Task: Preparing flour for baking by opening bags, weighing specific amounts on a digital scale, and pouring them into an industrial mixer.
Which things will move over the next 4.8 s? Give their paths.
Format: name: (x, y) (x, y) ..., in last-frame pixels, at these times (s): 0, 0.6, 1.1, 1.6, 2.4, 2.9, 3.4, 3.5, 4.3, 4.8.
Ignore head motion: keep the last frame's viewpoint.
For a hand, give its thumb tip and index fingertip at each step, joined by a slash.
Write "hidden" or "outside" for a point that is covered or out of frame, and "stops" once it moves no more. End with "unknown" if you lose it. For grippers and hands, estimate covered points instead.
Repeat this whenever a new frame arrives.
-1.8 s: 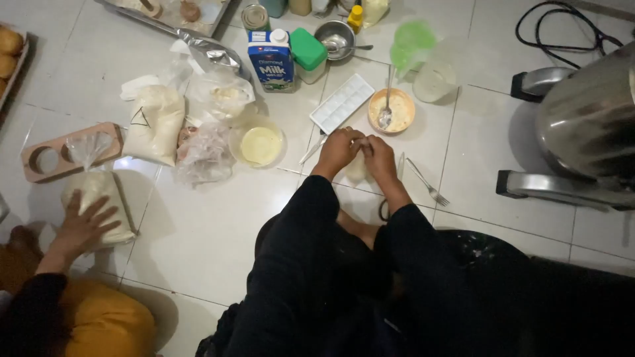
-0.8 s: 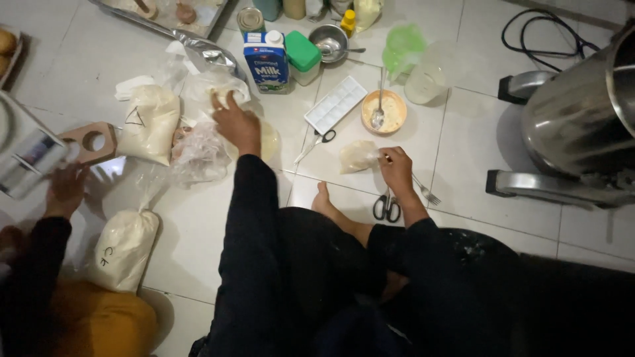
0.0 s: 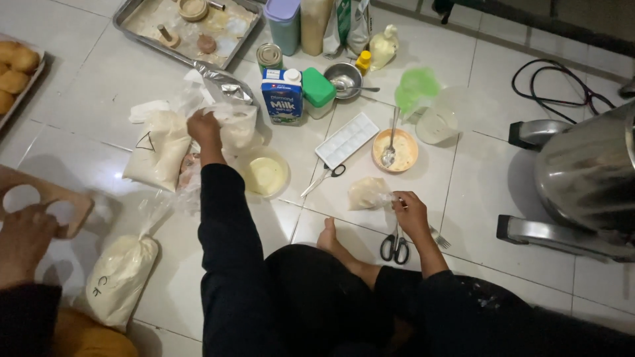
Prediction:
clear bag of white flour with a single pen mark: (234, 124) (237, 123) (214, 128) (214, 128) (214, 128) (214, 128) (214, 128) (214, 128) (214, 128) (216, 119)
left hand: (209, 110)/(203, 108) (209, 100)/(209, 100) (319, 125)/(309, 107) (388, 184)/(390, 184) (356, 183)/(356, 181) (370, 193)/(378, 182) (357, 176)/(360, 173) (359, 177)/(361, 173) (250, 147)/(231, 131) (220, 139)/(214, 131)
right hand: (395, 198)/(392, 194) (376, 198)/(378, 186) (389, 189)/(391, 176) (610, 221)/(628, 205) (543, 207)/(560, 191) (365, 196)/(371, 178) (388, 176)/(381, 176) (386, 176)/(381, 177) (325, 173)/(319, 161) (287, 163)/(278, 151)

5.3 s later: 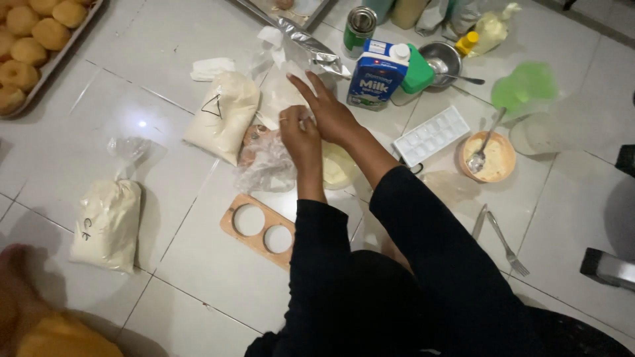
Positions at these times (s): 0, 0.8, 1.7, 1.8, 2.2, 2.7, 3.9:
clear bag of white flour with a single pen mark: (282, 94) (289, 99) (299, 89) (309, 88) (490, 151) (597, 229) (547, 225)
left hand: (306, 119)/(306, 111) (316, 130)/(288, 114) (284, 125)/(289, 118) (281, 128)/(319, 109) (426, 189)/(463, 153) (600, 305)/(569, 231) (512, 253)/(481, 200)
right hand: (310, 122)/(288, 76) (312, 97)/(300, 92) (314, 62)/(307, 59) (354, 64)/(335, 59) outside outside outside

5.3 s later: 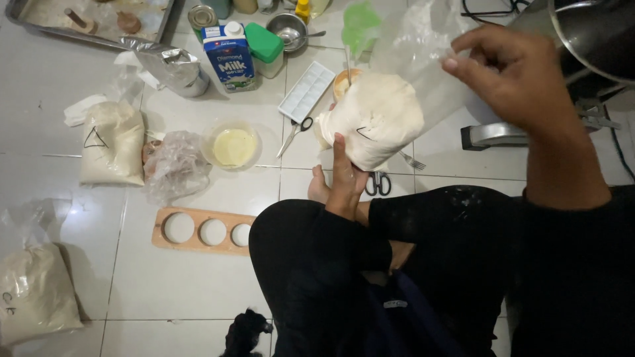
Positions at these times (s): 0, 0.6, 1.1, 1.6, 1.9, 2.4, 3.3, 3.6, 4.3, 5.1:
clear bag of white flour with a single pen mark: (379, 117) (375, 117) (377, 115) (321, 136) (300, 146) (299, 141) (296, 141) (292, 126) (483, 139) outside
left hand: (336, 133)/(335, 108) (330, 135)/(349, 117) (351, 126)/(337, 115) (305, 119)/(305, 119) (283, 132)/(285, 133) (283, 131)/(282, 125) (290, 122)/(286, 120) (276, 133)/(254, 104) (430, 159)/(436, 143) outside
right hand: (447, 66)/(453, 57) (373, 164)/(386, 118) (366, 160)/(380, 116) (321, 161)/(332, 125) (298, 157)/(306, 128) (319, 145)/(313, 129) (311, 140)/(312, 126) (314, 121)/(313, 121) (580, 62)/(548, 71) outside

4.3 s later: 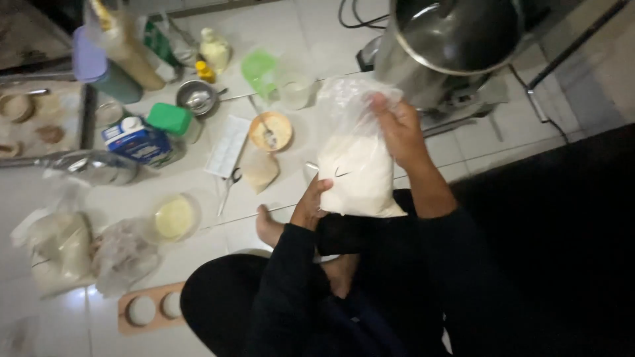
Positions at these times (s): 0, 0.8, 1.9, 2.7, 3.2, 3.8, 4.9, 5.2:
clear bag of white flour with a single pen mark: (357, 164) (519, 59) (494, 21) (480, 22) (456, 36) (470, 34) (475, 26) (505, 13)
left hand: (331, 186)/(340, 166) (510, 41)/(479, 65) (452, 30)/(441, 35) outside outside outside (468, 7)/outside (421, 14)/(432, 46)
right hand: (381, 95)/(367, 105) (563, 76)/(567, 64) (533, 1)/(527, 3) (504, 29)/outside (464, 47)/(484, 16) (507, 36)/(504, 21) (507, 25)/(504, 17) (557, 15)/(556, 2)

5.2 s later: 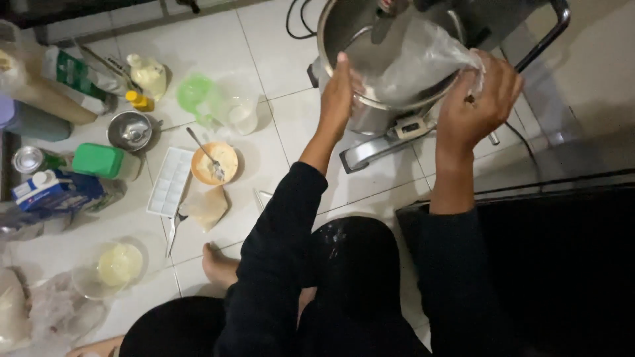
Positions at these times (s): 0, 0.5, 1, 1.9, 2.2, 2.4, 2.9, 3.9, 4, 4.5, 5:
small clear bag of beige granules: (207, 207) (207, 207) (207, 207) (207, 207) (207, 207) (207, 207) (206, 202) (217, 208) (227, 206) stops
clear bag of white flour with a single pen mark: (422, 64) (390, 122) (398, 123) (280, 184) (252, 185) (259, 190) stops
clear plastic tub with pale yellow contents: (114, 267) (114, 267) (114, 267) (114, 267) (114, 267) (114, 267) (114, 267) (118, 240) (115, 236) (105, 238) (105, 238)
left hand: (338, 57)/(362, 83) (390, 118)/(374, 106) (380, 131)/(382, 109) (274, 201)/(274, 189) (281, 193)/(280, 200) (282, 200)/(286, 182) (185, 220)/(175, 203) (148, 254)/(115, 268) (153, 248)/(127, 256) (130, 252)/(109, 266) (134, 246)/(117, 265)
right hand: (480, 65)/(477, 53) (390, 196)/(374, 184) (423, 125)/(426, 122) (303, 181)/(312, 163) (278, 207)/(288, 196) (274, 212)/(281, 201) (231, 218)/(231, 207) (214, 192)/(220, 192) (224, 192)/(229, 195) (205, 173)/(204, 167) (175, 210)/(182, 202)

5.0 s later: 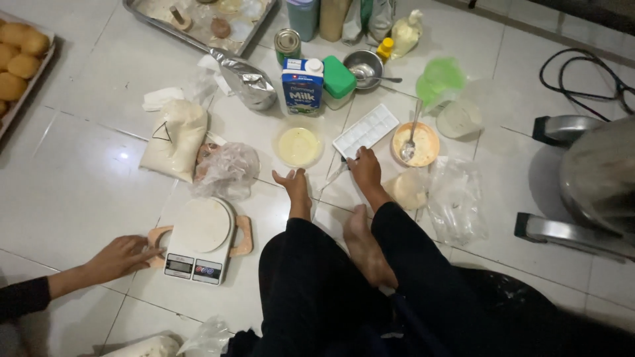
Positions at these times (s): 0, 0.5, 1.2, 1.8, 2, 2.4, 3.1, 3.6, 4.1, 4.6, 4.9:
knotted flour bag marked Ck: (149, 347) (149, 347) (149, 347) (206, 244) (211, 247) (211, 271) (356, 257) (406, 258) (393, 251) (382, 226) (379, 225)
black-handled scissors: (339, 171) (341, 170) (352, 190) (359, 191) (357, 191) (363, 200) (401, 228) (392, 222) (377, 214) (375, 197) (374, 198)
left hand: (303, 167)/(273, 170) (328, 189)/(328, 179) (333, 190)/(337, 182) (209, 203)/(206, 205) (227, 213)/(218, 211) (193, 254)/(190, 245) (284, 189)/(286, 192) (361, 190)/(357, 190) (376, 188)/(376, 178) (359, 185)/(357, 170) (361, 184)/(358, 182)
right hand: (349, 160)/(358, 157) (347, 156)/(357, 149) (361, 191)/(360, 186) (372, 193)/(368, 186) (364, 198)/(366, 189) (367, 211)/(374, 210) (402, 254)/(411, 235) (386, 241)/(403, 218) (372, 221)/(388, 210) stops

